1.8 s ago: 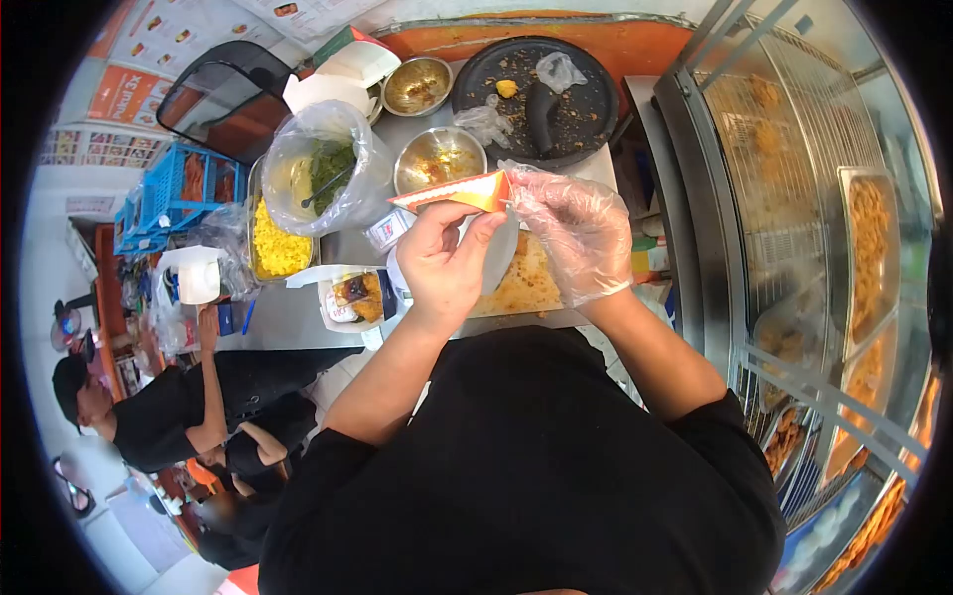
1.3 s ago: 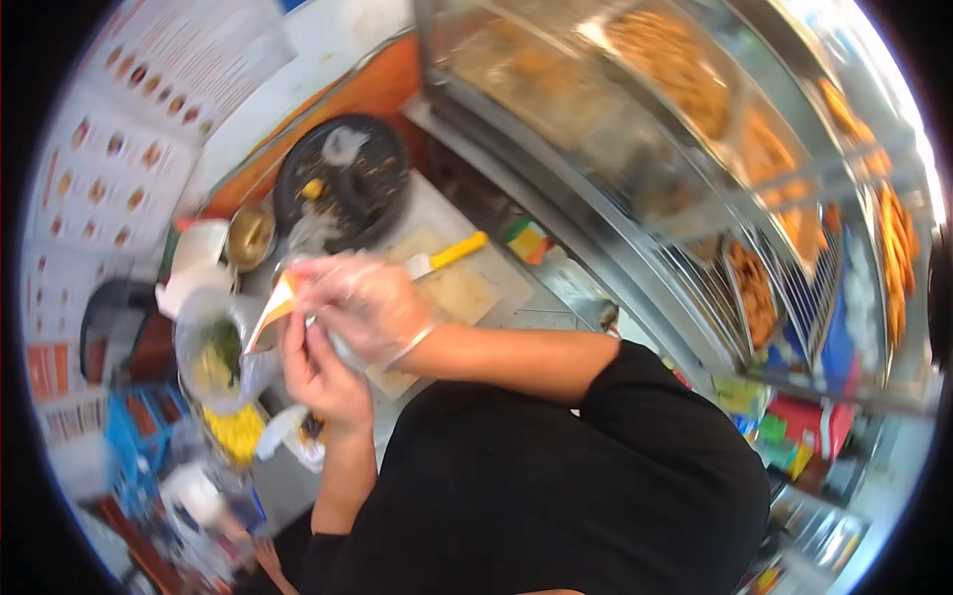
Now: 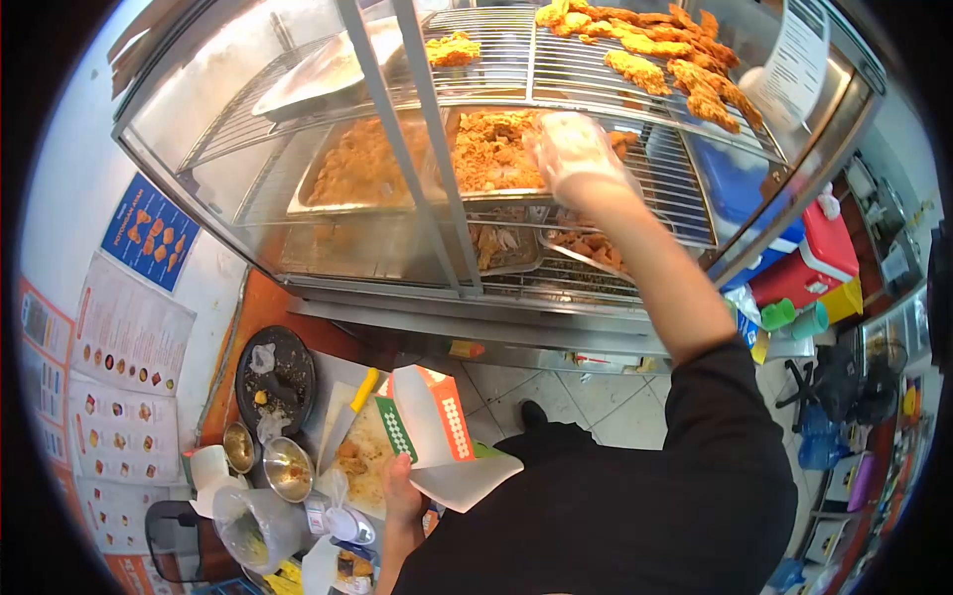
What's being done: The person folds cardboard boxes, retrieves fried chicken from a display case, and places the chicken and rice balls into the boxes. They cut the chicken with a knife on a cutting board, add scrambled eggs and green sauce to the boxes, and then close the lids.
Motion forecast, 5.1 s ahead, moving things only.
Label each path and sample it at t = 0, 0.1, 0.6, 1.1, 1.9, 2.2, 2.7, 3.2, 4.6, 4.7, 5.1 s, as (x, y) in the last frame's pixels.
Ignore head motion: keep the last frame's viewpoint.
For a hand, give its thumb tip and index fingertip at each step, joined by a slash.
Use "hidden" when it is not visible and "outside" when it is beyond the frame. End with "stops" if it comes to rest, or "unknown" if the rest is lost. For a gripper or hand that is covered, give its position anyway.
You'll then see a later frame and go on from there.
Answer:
orange, green and white clamshell box: (442, 439) (453, 423) (438, 394) (475, 376) (487, 359) (485, 357) (489, 356) (492, 366) (479, 322) (478, 316) (451, 349)
handful of fried chicken pieces: hidden hidden hidden hidden hidden hidden hidden hidden (514, 137) (524, 169) (477, 352)
left hand: (401, 451)/(420, 432) (422, 442)/(438, 418) (410, 403)/(425, 381) (443, 388)/(456, 368) (457, 371)/(469, 355) (456, 371)/(470, 356) (460, 369)/(472, 353) (462, 376)/(477, 360) (450, 328)/(465, 316) (452, 323)/(468, 310) (428, 366)/(436, 348)
right hand: (535, 134)/(544, 129) (528, 132)/(539, 138) (440, 184)/(447, 156) (465, 172)/(460, 160) (455, 149)/(473, 131) (449, 144)/(445, 116) (451, 162)/(448, 137) (475, 139)/(473, 110) (495, 124)/(497, 139) (514, 167)/(503, 164) (493, 355)/(453, 325)

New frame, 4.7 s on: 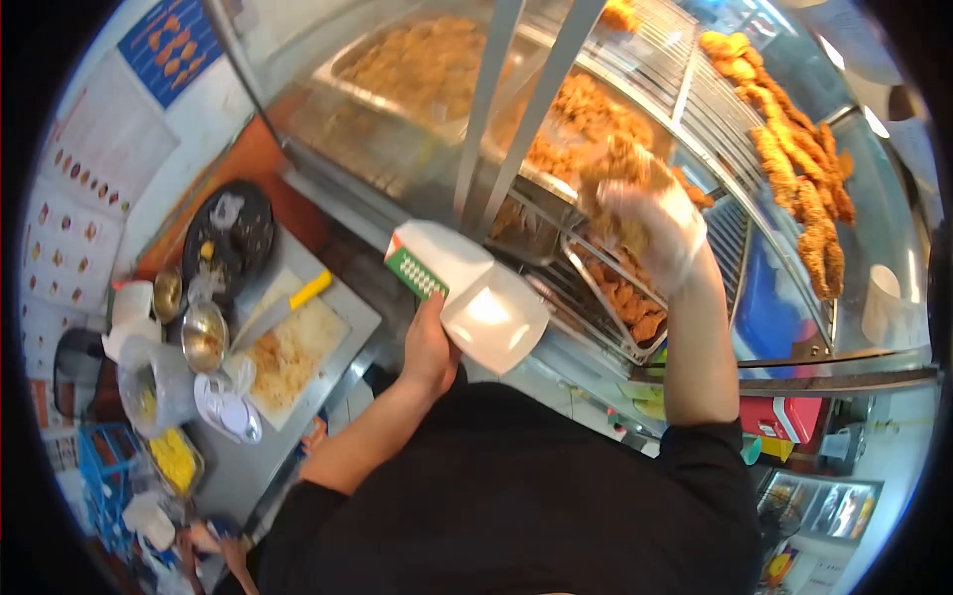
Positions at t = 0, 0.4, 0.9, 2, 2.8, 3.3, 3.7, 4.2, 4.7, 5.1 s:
orange, green and white clamshell box: (465, 293) (418, 311) (235, 424) (239, 524) (221, 527) (221, 527) hidden hidden hidden hidden
handful of fried chicken pieces: (618, 190) (444, 332) (279, 408) (239, 509) (225, 521) (225, 521) hidden hidden hidden hidden
small yellow food piece: (205, 250) (205, 250) (205, 250) (205, 250) (205, 250) (249, 296) (307, 349) (332, 528) hidden hidden
left hand: (434, 287)/(456, 277) (386, 318)/(403, 298) (222, 453)/(225, 430) (241, 515)/(240, 512) (362, 534)/(368, 534) (281, 481)/(290, 481) (254, 407)/(262, 408) (306, 441)/(311, 441) (371, 438)/(369, 428) (712, 421)/(732, 406)
right hand: (609, 182)/(593, 165) (461, 353)/(436, 300) (295, 322)/(290, 327) (246, 383)/(247, 377) (212, 268)/(213, 267) (203, 244)/(205, 241) (291, 341)/(297, 337) (336, 549)/(337, 512) unknown

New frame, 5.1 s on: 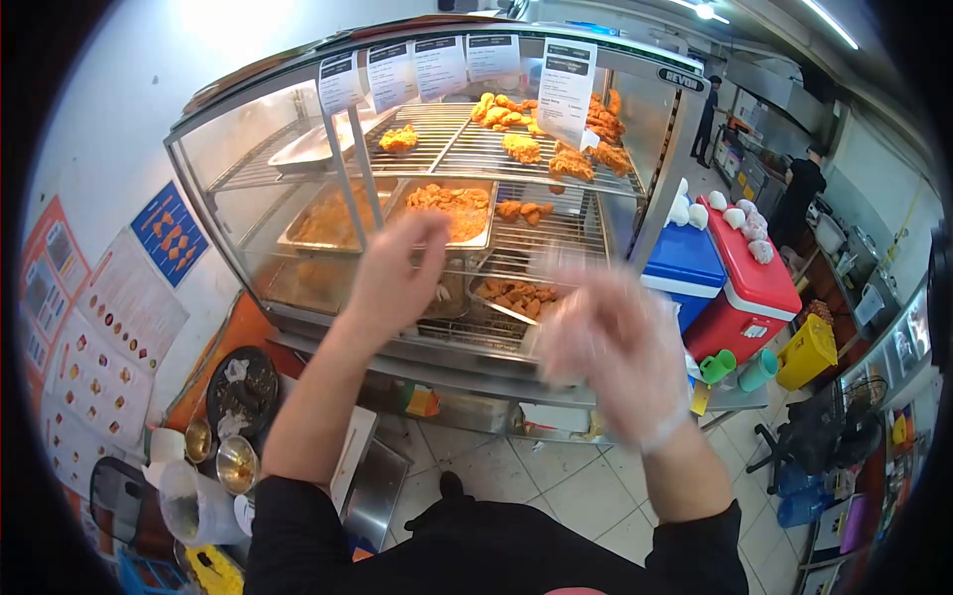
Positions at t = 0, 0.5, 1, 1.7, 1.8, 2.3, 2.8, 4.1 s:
printed order receipt: (493, 55) (486, 52) (466, 140) (540, 157) (543, 159) (506, 123) (511, 87) (466, 36)
left hand: (441, 238)/(448, 229) (413, 129)/(426, 126) (453, 106)/(491, 121) (523, 97)/(536, 85) (521, 92)/(532, 80) (456, 42)/(464, 15) (498, 64)/(519, 32) outside
right hand: (561, 335)/(550, 275) (497, 73)/(517, 71) (501, 146)/(502, 128) (533, 229)/(519, 243) (534, 225)/(520, 240) (507, 174)/(496, 197) (490, 138)/(481, 156) outside/(491, 3)

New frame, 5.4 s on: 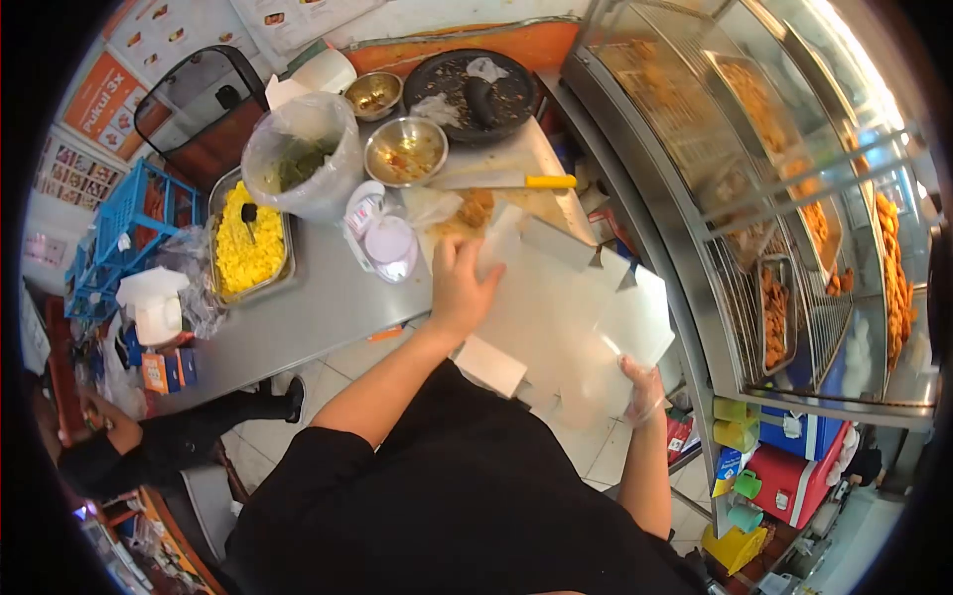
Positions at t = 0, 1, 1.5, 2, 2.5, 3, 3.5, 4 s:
stack of flat cardboard box blanks: (563, 320) (448, 82) (439, 108) stops
blue and orange cardboard box: hidden hidden outside (573, 276) (692, 530) outside (229, 500) (235, 475)
left hand: (501, 259)/(482, 233) (413, 38)/(408, 19) outside (531, 337)/(564, 297) (596, 503)/(629, 509) (568, 562)/(576, 582) (251, 406)/(236, 381) (256, 452)/(269, 433)
right hand: (621, 356)/(617, 337) (489, 84)/(523, 60) (435, 14)/outside (571, 324)/(564, 297) (643, 505)/(633, 478) (636, 513)/(627, 505) (286, 472)/(295, 462) (287, 484)/(293, 479)

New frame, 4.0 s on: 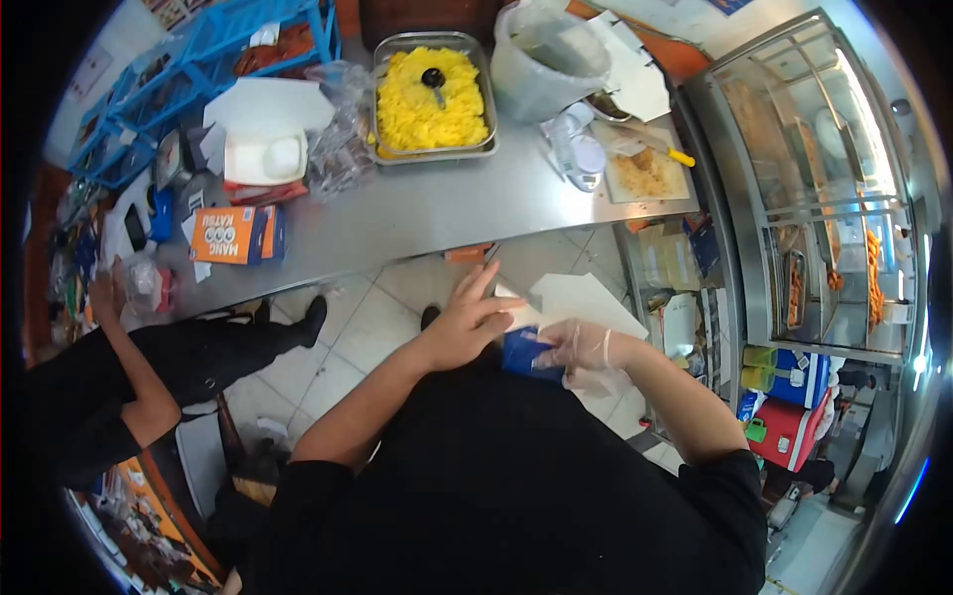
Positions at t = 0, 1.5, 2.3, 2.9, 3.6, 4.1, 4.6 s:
blue and orange cardboard box: (551, 330) (496, 301) (478, 262) (407, 185) stops
blue and orange cardboard box: hidden hidden hidden hidden (611, 66) (672, 63) (544, 103)
left hand: (514, 317)/(513, 299) (464, 306)/(466, 303) (481, 267)/(472, 273) (481, 199)/(466, 172) (612, 139)/(611, 126) (600, 76)/(573, 49) (484, 80)/(439, 58)
right hand: (538, 360)/(534, 357) (582, 309)/(585, 286) (501, 244)/(496, 230) (661, 124)/(661, 125) (646, 77)/(642, 81) (743, 91)/(737, 81) (613, 120)/(623, 93)

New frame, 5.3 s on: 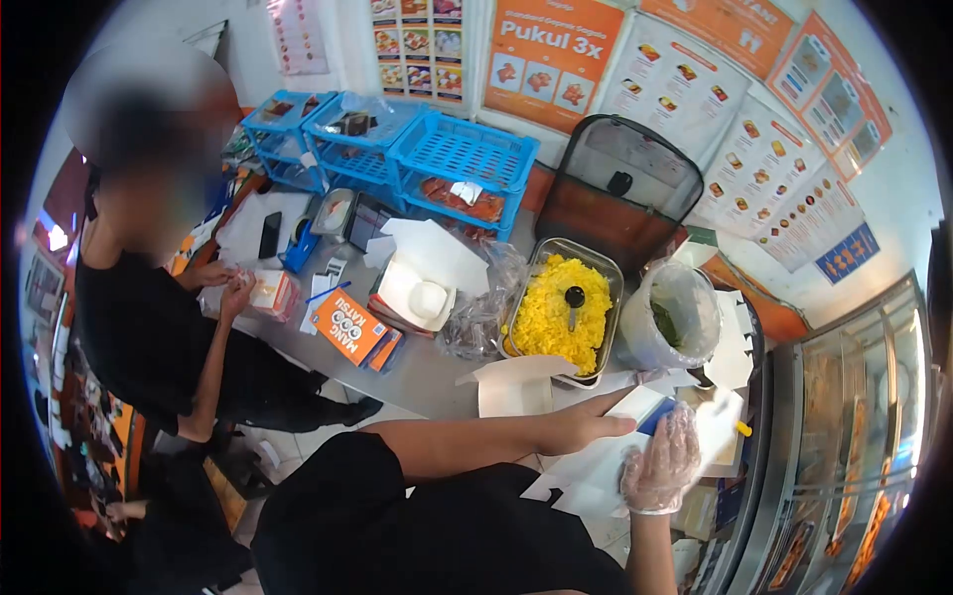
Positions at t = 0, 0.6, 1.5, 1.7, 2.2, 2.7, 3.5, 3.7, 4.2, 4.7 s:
blue and orange cardboard box: (633, 446) (626, 469) (690, 550) (670, 566) (632, 562) (451, 518) (392, 468) (404, 458) (375, 435) (382, 434)
left hand: (634, 421)/(642, 391) (616, 491)/(622, 469) (669, 594)/(695, 589) outside (631, 563)/(640, 547) (451, 459)/(463, 458) (365, 466)/(366, 445) (366, 470)/(370, 456) (350, 465)/(355, 464) (363, 457)/(364, 460)
right hand: (641, 444)/(661, 415) (636, 476)/(635, 445) (712, 553)/(714, 548) (691, 567)/(684, 564) (624, 560)/(610, 554) (453, 533)/(449, 531) (383, 467)/(395, 474) (391, 471)/(398, 469) (365, 471)/(374, 446) (459, 440)/(459, 430)

